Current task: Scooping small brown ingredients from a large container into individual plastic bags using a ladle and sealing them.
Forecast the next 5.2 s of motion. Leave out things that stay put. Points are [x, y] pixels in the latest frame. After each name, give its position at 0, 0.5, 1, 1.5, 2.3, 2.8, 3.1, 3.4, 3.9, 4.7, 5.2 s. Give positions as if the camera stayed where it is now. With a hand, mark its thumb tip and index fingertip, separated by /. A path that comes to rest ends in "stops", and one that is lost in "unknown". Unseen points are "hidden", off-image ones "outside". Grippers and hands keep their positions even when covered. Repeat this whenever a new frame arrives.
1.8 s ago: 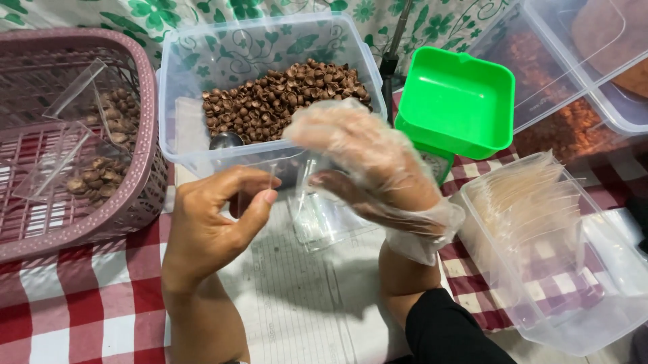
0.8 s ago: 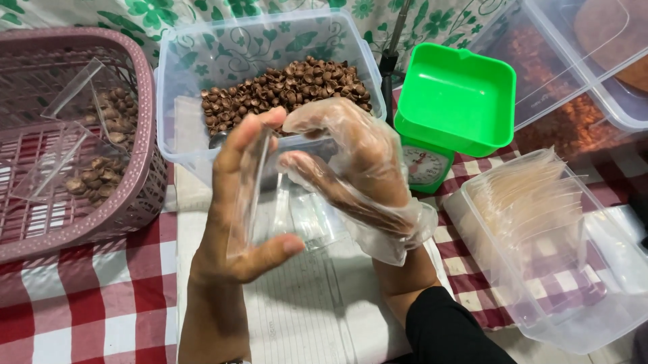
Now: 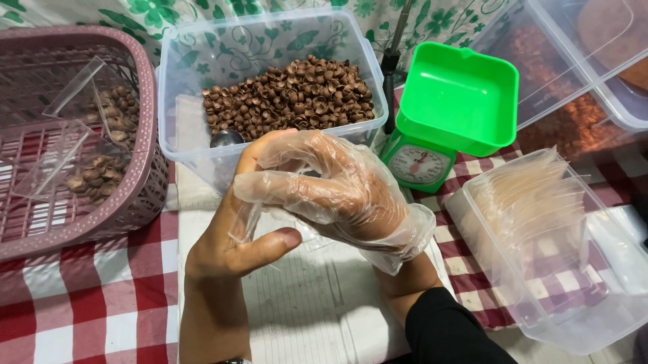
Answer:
small clear plastic zip bag: [271, 210] [269, 211] [281, 173] [280, 211] [285, 221] [258, 177] [240, 130] [243, 123] [251, 124] stops
left hand: [296, 235]/[295, 137] [299, 231]/[303, 139] [274, 178]/[271, 165] [264, 201]/[268, 184] [260, 209]/[261, 185] [260, 184]/[238, 175] [281, 201]/[265, 183] [281, 187]/[269, 180] [282, 186]/[277, 176] stops
right hand: [265, 190]/[248, 181] [265, 199]/[256, 184] [290, 159]/[298, 162] [295, 208]/[292, 205] [291, 220]/[277, 212] [289, 201]/[287, 191] [286, 199]/[283, 193] [285, 196]/[281, 186] [290, 190]/[285, 180] stops

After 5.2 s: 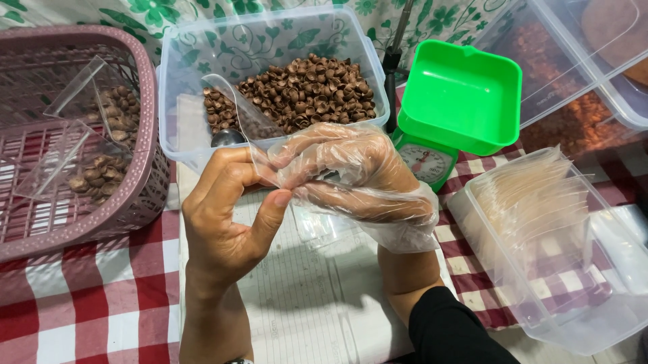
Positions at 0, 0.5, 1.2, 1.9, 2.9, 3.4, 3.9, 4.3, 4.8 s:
small clear plastic zip bag: [249, 123] [258, 110] [193, 129] [203, 117] [179, 126] [195, 117] [201, 117] [191, 133] [208, 149]
left hand: [283, 188]/[274, 181] [260, 172]/[261, 168] [256, 179]/[257, 182] [243, 180]/[248, 189] [239, 167]/[245, 178] [247, 161]/[258, 171] [268, 177]/[276, 180] [262, 170]/[263, 189] [242, 185]/[247, 169]
right hand: [289, 192]/[283, 186] [272, 171]/[266, 155] [278, 173]/[255, 139] [266, 175]/[250, 135] [268, 153]/[248, 124] [279, 154]/[257, 129] [298, 156]/[274, 132] [295, 145]/[267, 120] [298, 143]/[270, 117]

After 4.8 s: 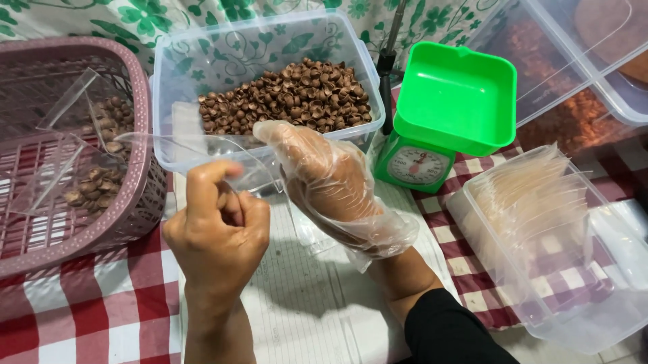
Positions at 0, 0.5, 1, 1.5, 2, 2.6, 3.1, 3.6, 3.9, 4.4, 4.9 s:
small clear plastic zip bag: [202, 160] [175, 149] [140, 188] [224, 195] [264, 187] [268, 188] [266, 172] [269, 162] [272, 160] [296, 202] [308, 214]
left hand: [238, 195]/[242, 179] [185, 197]/[198, 161] [182, 222]/[165, 173] [306, 290]/[246, 159] [289, 238]/[275, 140] [278, 200]/[276, 150] [227, 190]/[224, 169] [198, 176]/[190, 168] [198, 180]/[201, 157] [260, 276]/[286, 178] [317, 273]/[331, 178]
right hand: [294, 150]/[264, 126] [240, 214]/[225, 205] [236, 269]/[216, 203] [281, 250]/[277, 238] [272, 253]/[278, 205] [297, 197]/[308, 200] [302, 176]/[293, 153] [328, 154]/[316, 135] [321, 151]/[316, 130] [327, 193]/[322, 170] [337, 187]/[333, 165]

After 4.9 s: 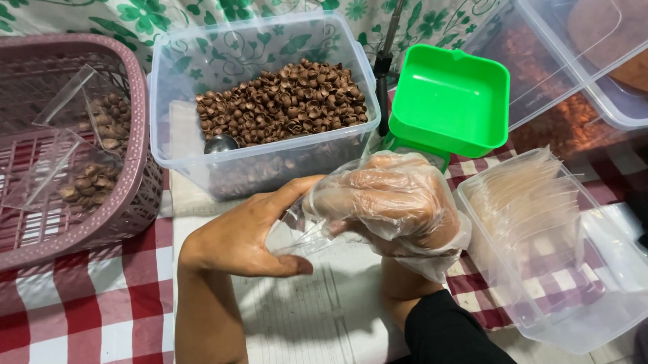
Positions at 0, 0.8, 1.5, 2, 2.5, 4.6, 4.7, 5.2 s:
small clear plastic zip bag: [304, 214] [303, 168] [309, 159] [309, 171] [310, 168] [298, 205] [303, 203] [298, 205]
left hand: [312, 272]/[327, 178] [265, 217]/[273, 164] [236, 197]/[255, 153] [182, 224]/[273, 160] [195, 204]/[272, 156] [254, 259]/[304, 164] [257, 248]/[312, 159] [305, 242]/[318, 162]
right hand: [334, 188]/[330, 167] [354, 196]/[352, 183] [366, 192]/[364, 184] [373, 192]/[369, 188] [382, 196]/[376, 196] [374, 172]/[339, 182] [370, 184]/[346, 194] [314, 209]/[311, 187]

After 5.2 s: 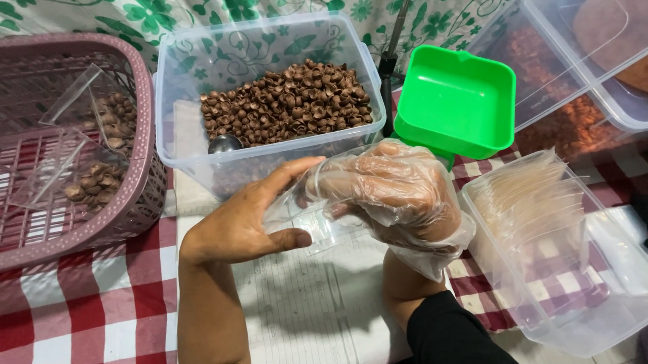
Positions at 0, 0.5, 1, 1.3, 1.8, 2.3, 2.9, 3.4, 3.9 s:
small clear plastic zip bag: [306, 202] [309, 186] [288, 191] [287, 187] [284, 167] [279, 174] [294, 160] [280, 170] [279, 169]
left hand: [312, 239]/[325, 159] [324, 247]/[311, 146] [305, 240]/[298, 137] [294, 220]/[305, 146] [300, 235]/[262, 128] [284, 206]/[262, 133] [291, 233]/[252, 128] [276, 207]/[252, 131] [308, 247]/[266, 134]
right hand: [322, 205]/[319, 184] [310, 214]/[310, 182] [293, 208]/[296, 196] [294, 199]/[295, 191] [306, 191]/[305, 179] [306, 190]/[304, 177] [327, 175]/[322, 167] [316, 179]/[308, 167] [291, 192]/[293, 193]

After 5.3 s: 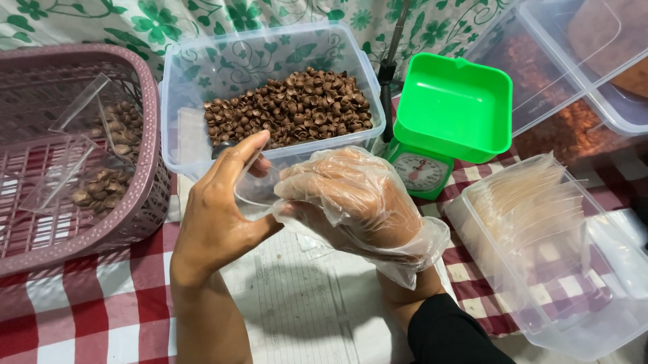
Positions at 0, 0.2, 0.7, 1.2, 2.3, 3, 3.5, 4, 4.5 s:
small clear plastic zip bag: [261, 187] [254, 175] [246, 165] [250, 171] [253, 168] stops
left hand: [298, 210]/[264, 133] [278, 193]/[251, 127] [272, 179]/[244, 122] [279, 183]/[247, 125] stops
right hand: [279, 203]/[285, 193] [281, 189]/[288, 182] [281, 129]/[288, 124] [274, 121]/[297, 130] stops

